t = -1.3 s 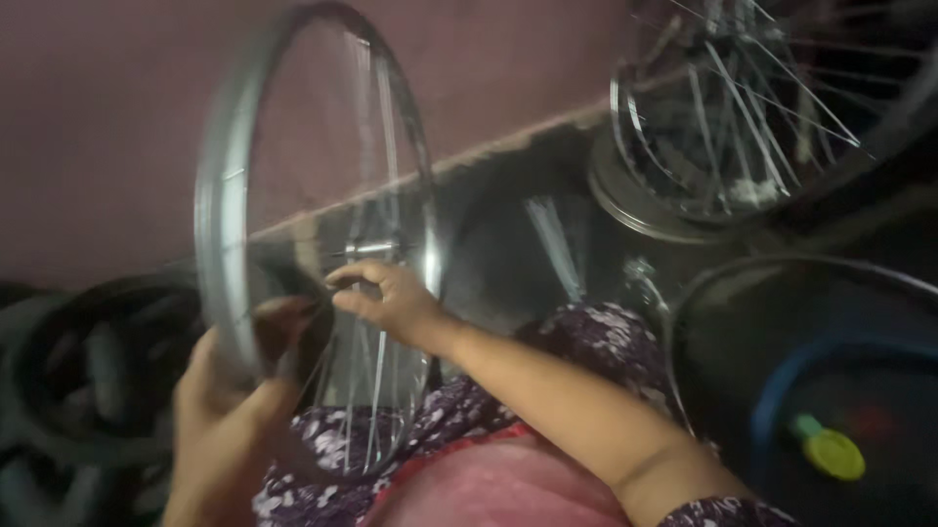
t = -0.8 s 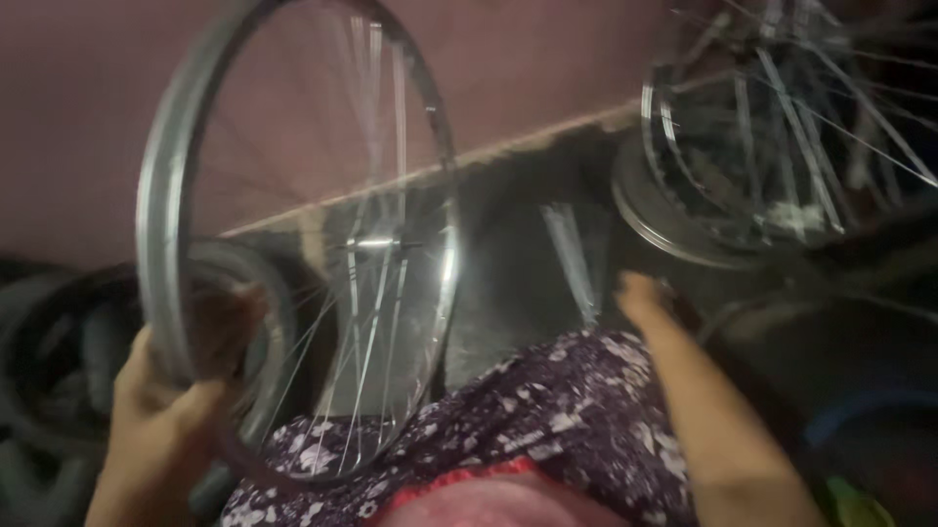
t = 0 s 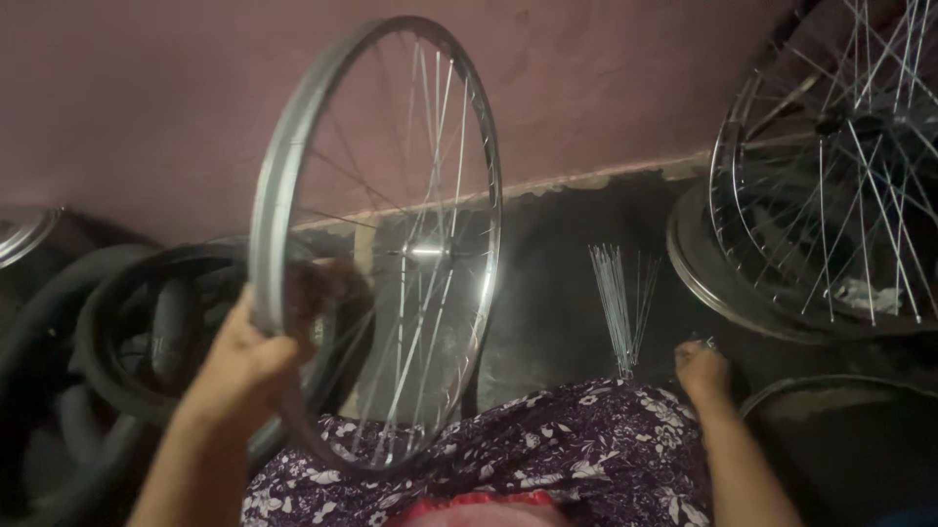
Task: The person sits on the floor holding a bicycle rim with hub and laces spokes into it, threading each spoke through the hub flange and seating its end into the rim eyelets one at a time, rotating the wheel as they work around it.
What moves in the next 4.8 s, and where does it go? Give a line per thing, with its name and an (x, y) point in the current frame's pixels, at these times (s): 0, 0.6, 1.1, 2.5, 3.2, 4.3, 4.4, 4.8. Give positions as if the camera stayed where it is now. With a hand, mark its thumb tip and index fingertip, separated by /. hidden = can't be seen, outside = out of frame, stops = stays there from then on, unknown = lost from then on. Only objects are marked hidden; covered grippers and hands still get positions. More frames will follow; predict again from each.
silver bicycle rim with hub and spokes: (381, 246) (446, 257) (419, 257) (405, 272) (398, 269) (401, 277) (404, 273) (409, 261)
left hand: (305, 351)/(329, 285) (484, 371)/(472, 315) (481, 381)/(482, 339) (467, 326)/(481, 319) (462, 318)/(478, 308) (457, 336)/(473, 313) (461, 335)/(477, 319) (452, 336)/(470, 321)
right hand: (674, 345)/(673, 342) (459, 517)/(457, 509) (472, 490)/(469, 483) (484, 353)/(478, 337) (457, 348)/(448, 331) (470, 416)/(465, 365) (461, 440)/(480, 388) (486, 450)/(520, 411)

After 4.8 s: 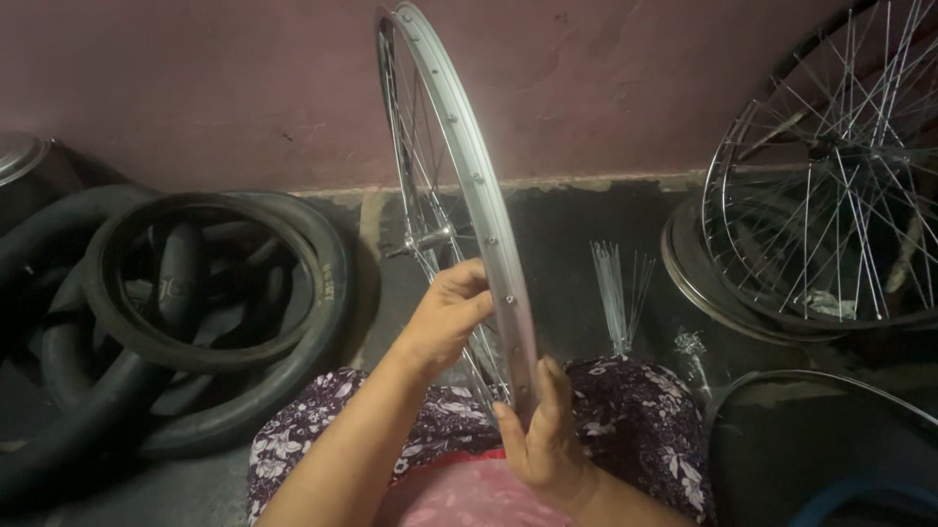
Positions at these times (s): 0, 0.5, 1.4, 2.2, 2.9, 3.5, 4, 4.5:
silver bicycle rim with hub and spokes: (456, 222) (454, 221) (412, 213) (429, 223) (461, 224) (461, 226) (452, 227) (481, 233)
left hand: (497, 293)/(511, 282) (496, 292)/(515, 285) (422, 304)/(413, 251) (328, 370)/(323, 308) (361, 378)/(367, 313) (365, 370)/(371, 306) (358, 370)/(360, 300) (379, 394)/(394, 318)
right hand: (504, 409)/(546, 370) (499, 411)/(538, 370) (417, 460)/(414, 379) (505, 241)/(502, 233) (494, 233)/(504, 230) (479, 240)/(445, 217) (445, 260)/(427, 228) (459, 230)/(484, 245)

